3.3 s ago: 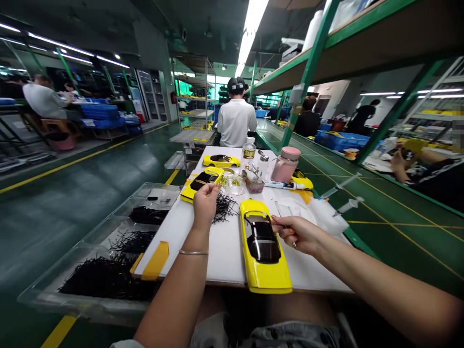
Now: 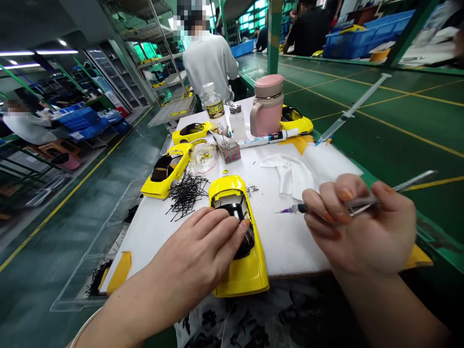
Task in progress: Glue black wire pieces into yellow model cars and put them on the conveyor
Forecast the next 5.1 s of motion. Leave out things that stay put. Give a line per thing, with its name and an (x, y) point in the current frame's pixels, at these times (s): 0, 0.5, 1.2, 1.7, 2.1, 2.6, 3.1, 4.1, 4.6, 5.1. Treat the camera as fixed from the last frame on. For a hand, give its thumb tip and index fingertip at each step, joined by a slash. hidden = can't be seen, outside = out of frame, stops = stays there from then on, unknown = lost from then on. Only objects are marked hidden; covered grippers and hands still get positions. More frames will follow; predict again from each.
metal tweezers: (402, 187) (343, 248) (265, 279) (299, 267) (328, 247) (329, 248) (348, 198) (348, 187) (404, 113) (365, 176)
syringe with purple needle: (330, 206) (278, 268) (242, 268) (271, 261) (290, 252) (293, 252) (303, 219) (304, 211) (362, 149) (356, 148)
thin black wire piece: hidden hidden (204, 201) (199, 189) (195, 177) (193, 177) (197, 178) (198, 180) (192, 176) (205, 204)
left hand: (231, 250)/(248, 229) (208, 181)/(214, 174) (207, 189)/(206, 185) (203, 188)/(200, 184) (203, 188)/(191, 175) (203, 187)/(190, 175) (204, 187)/(195, 177) (204, 188)/(196, 178) (196, 184)/(190, 175) (218, 304)/(228, 304)
right hand: (366, 176)/(349, 202) (313, 236)/(305, 277) (248, 261)/(245, 282) (283, 249)/(280, 268) (306, 237)/(309, 254) (309, 237)/(307, 254) (317, 199)/(319, 216) (331, 188)/(334, 198) (396, 105)/(373, 115) unknown

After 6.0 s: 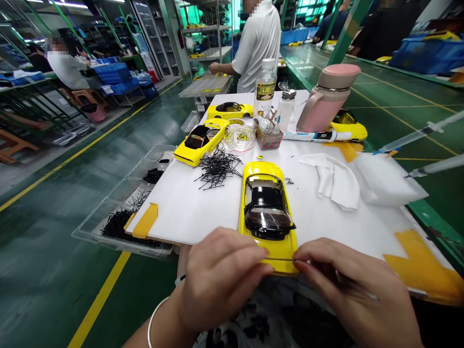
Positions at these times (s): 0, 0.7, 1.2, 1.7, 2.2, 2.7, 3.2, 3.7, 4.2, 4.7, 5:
metal tweezers: (344, 283) (308, 264) (308, 270) (310, 273) (416, 239) (356, 177) (325, 179) (324, 183) (322, 183) (327, 189) (365, 260)
thin black wire piece: (281, 259) (273, 226) hidden hidden hidden hidden hidden hidden hidden hidden hidden
left hand: (256, 265)/(267, 253) (234, 217)/(220, 186) (251, 228)/(244, 178) (254, 227)/(245, 179) (256, 228)/(241, 179) (260, 224)/(246, 183) (246, 215)/(232, 184) stops
right hand: (297, 259)/(295, 265) (292, 239)/(287, 242) (301, 241)/(289, 235) (296, 244)/(286, 238) (363, 223)/(324, 216) (315, 184)/(317, 184) (298, 185)/(296, 186) (297, 186)/(295, 187) (297, 186)/(294, 188) (304, 186)/(299, 191) (330, 227)/(307, 217)

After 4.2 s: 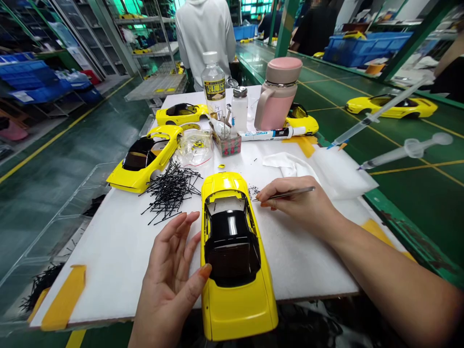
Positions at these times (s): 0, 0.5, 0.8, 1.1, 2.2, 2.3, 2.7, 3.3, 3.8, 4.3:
metal tweezers: (286, 193) (292, 201) (344, 302) (332, 320) (332, 311) (333, 311) (332, 312) (331, 309) (333, 306) (332, 304)
right hand: (262, 200)/(259, 202) (268, 201)/(264, 209) (301, 253)/(275, 249) (293, 269)/(269, 259) (291, 264)/(269, 262) (291, 265)/(268, 262) (293, 268)/(269, 262) (295, 269)/(270, 261) (294, 264)/(271, 261) (293, 263)/(272, 260)

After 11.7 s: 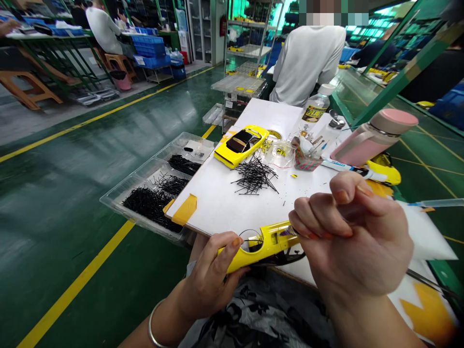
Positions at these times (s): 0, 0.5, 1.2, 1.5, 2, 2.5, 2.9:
yellow model car body: (261, 245) (260, 245) (263, 244) (261, 228) (273, 231) (286, 240) (291, 242)
syringe with purple needle: (323, 224) (325, 229) outside outside outside stops
thin black wire piece: (250, 240) (250, 241) (251, 239) hidden hidden hidden (265, 235)
small yellow plastic part: (294, 176) (294, 176) (294, 176) (294, 176) (294, 176) (296, 174) (306, 194)
left hand: (239, 262)/(238, 240) (239, 263)/(238, 240) (239, 259)/(237, 235) (240, 240)/(216, 200) (245, 257)/(229, 216) (251, 276)/(247, 230) (257, 281)/(265, 242)
right hand: (361, 183)/(350, 207) (361, 188)/(355, 216) (395, 267)/(329, 278) outside unknown

